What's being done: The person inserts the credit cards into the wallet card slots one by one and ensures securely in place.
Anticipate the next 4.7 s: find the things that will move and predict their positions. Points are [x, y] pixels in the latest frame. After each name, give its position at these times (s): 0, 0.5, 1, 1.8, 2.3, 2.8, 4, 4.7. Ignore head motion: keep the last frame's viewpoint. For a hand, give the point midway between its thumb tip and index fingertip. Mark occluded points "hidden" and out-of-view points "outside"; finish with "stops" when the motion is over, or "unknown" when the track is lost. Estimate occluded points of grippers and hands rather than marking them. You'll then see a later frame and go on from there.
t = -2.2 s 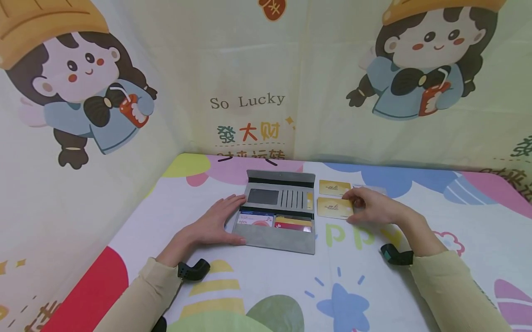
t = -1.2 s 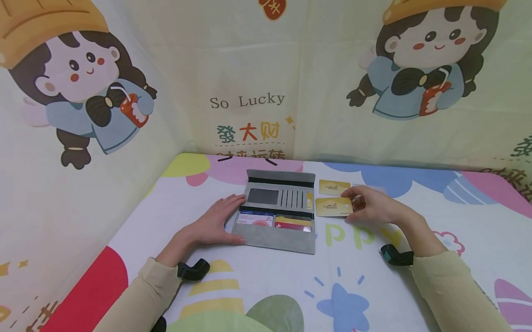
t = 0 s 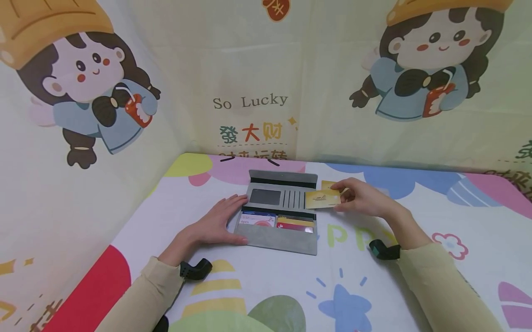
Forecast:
gold credit card: [322, 199] [321, 199] [318, 200] [313, 201] stops
right hand: [334, 201] [332, 201] [325, 203] [323, 203] [316, 203] [312, 203] [309, 203] [321, 198]

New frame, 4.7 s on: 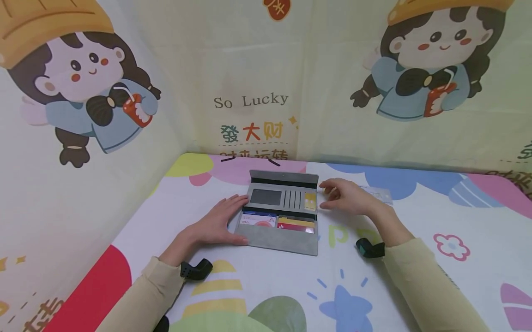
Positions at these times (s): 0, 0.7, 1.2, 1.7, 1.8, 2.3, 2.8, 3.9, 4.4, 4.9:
gold credit card: [337, 187] [337, 187] [341, 189] [343, 188] [343, 188] [344, 188] [343, 189] [337, 178] [333, 184] [320, 189]
right hand: [322, 198] [348, 189] [351, 190] [351, 193] [352, 193] [353, 193] [350, 193] [349, 187] [345, 192] [331, 196]

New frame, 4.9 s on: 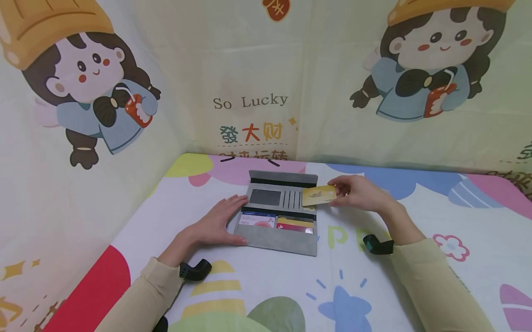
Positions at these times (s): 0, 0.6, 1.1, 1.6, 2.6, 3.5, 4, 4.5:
gold credit card: [319, 196] [316, 198] [316, 199] [311, 201] [308, 200] stops
right hand: [331, 197] [326, 199] [326, 201] [317, 204] [315, 202] [304, 202] stops

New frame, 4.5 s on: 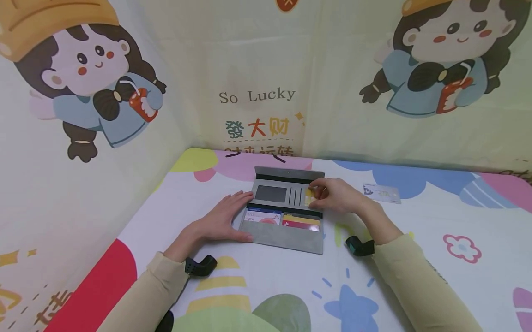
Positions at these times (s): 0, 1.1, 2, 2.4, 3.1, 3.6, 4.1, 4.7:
right hand: [312, 198] [372, 186] [396, 193] [396, 197] [398, 196] [395, 197] [393, 196] [388, 193]

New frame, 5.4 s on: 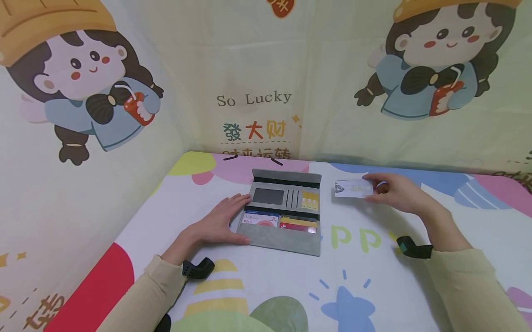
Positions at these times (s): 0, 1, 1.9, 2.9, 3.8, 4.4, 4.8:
silver-white credit card: [354, 188] [318, 195] [312, 196] [308, 197] [302, 198] stops
right hand: [365, 191] [329, 195] [320, 200] [319, 200] [304, 200] stops

